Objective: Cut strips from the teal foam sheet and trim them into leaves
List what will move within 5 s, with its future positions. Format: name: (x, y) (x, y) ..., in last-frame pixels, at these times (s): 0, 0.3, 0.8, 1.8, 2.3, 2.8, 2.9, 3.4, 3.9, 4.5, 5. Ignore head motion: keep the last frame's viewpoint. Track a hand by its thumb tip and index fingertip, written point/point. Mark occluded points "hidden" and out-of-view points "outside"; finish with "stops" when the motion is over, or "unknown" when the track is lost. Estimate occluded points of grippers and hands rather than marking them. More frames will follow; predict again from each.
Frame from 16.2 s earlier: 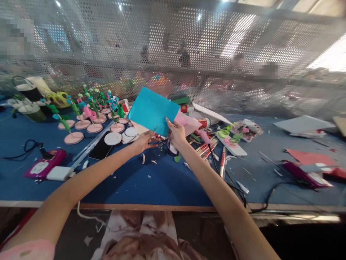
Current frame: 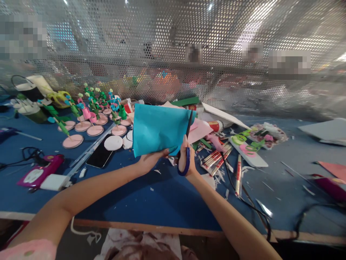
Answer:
teal foam sheet: (161, 130) (161, 131) (161, 133) (160, 132) (155, 123) (146, 100) (147, 109) stops
scissors with dark blue handles: hidden (187, 143) (187, 144) (186, 149) (201, 142) (196, 139) (196, 141) (195, 139) (194, 140) stops
narrow teal foam strip: hidden hidden hidden hidden (181, 133) (181, 133) (181, 133) (183, 135) (177, 130) (176, 130) (167, 131)
left hand: (171, 148)/(170, 149) (170, 149)/(169, 149) (171, 151)/(169, 150) (169, 150)/(166, 150) (155, 130)/(158, 132) (158, 108)/(160, 100) (170, 119)/(179, 112) (176, 128)/(180, 130) (174, 127)/(176, 125) (170, 143)/(166, 132) (154, 128)/(151, 125)

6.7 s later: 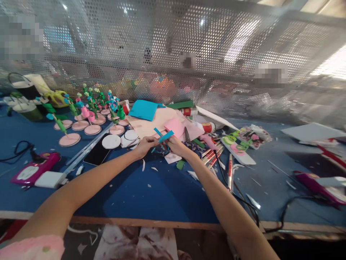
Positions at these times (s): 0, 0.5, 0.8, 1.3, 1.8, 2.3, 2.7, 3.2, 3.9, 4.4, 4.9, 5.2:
left hand: (161, 143)/(157, 146) (160, 141)/(155, 144) (160, 141)/(154, 145) (160, 142)/(156, 145) (163, 145)/(161, 145) (163, 136)/(158, 142) (159, 133)/(156, 139) (164, 138)/(162, 137) (162, 139)/(160, 136) (162, 140)/(160, 139) (161, 140)/(159, 139) (161, 142)/(161, 142)
right hand: (162, 141)/(164, 146) (165, 137)/(162, 140) (169, 130)/(161, 141) (162, 137)/(164, 144) (164, 134)/(166, 145) (160, 138)/(163, 145) (161, 137)/(163, 145) (163, 135)/(165, 144) (166, 134)/(165, 139) (164, 134)/(172, 130) (164, 138)/(165, 133) (165, 136)/(166, 131)

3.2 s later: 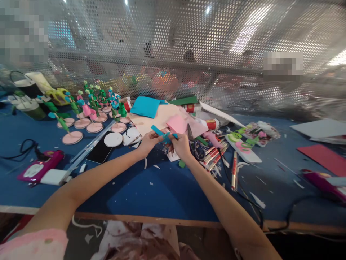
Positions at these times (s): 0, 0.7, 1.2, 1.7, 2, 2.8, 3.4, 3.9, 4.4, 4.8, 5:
narrow teal foam strip: (163, 135) (165, 136) (165, 135) (164, 134) (163, 137) (169, 135) (164, 136) (166, 143) (163, 131) (164, 136) (163, 137)
left hand: (166, 136)/(164, 135) (164, 137)/(162, 134) (164, 138)/(162, 137) (164, 138)/(161, 136) (164, 140)/(163, 140) (169, 146)/(170, 137) (162, 141)/(162, 141) (165, 148)/(164, 148) (154, 134)/(157, 130) (157, 143)/(161, 133) (158, 145)/(163, 132)
right hand: (165, 133)/(168, 141) (168, 132)/(167, 137) (166, 132)/(175, 127) (167, 136)/(167, 130) (167, 134)/(168, 129) (169, 136)/(166, 130) (170, 143)/(166, 127) (164, 142)/(172, 146) (175, 127)/(179, 138) (167, 132)/(170, 141) (166, 133)/(169, 142)

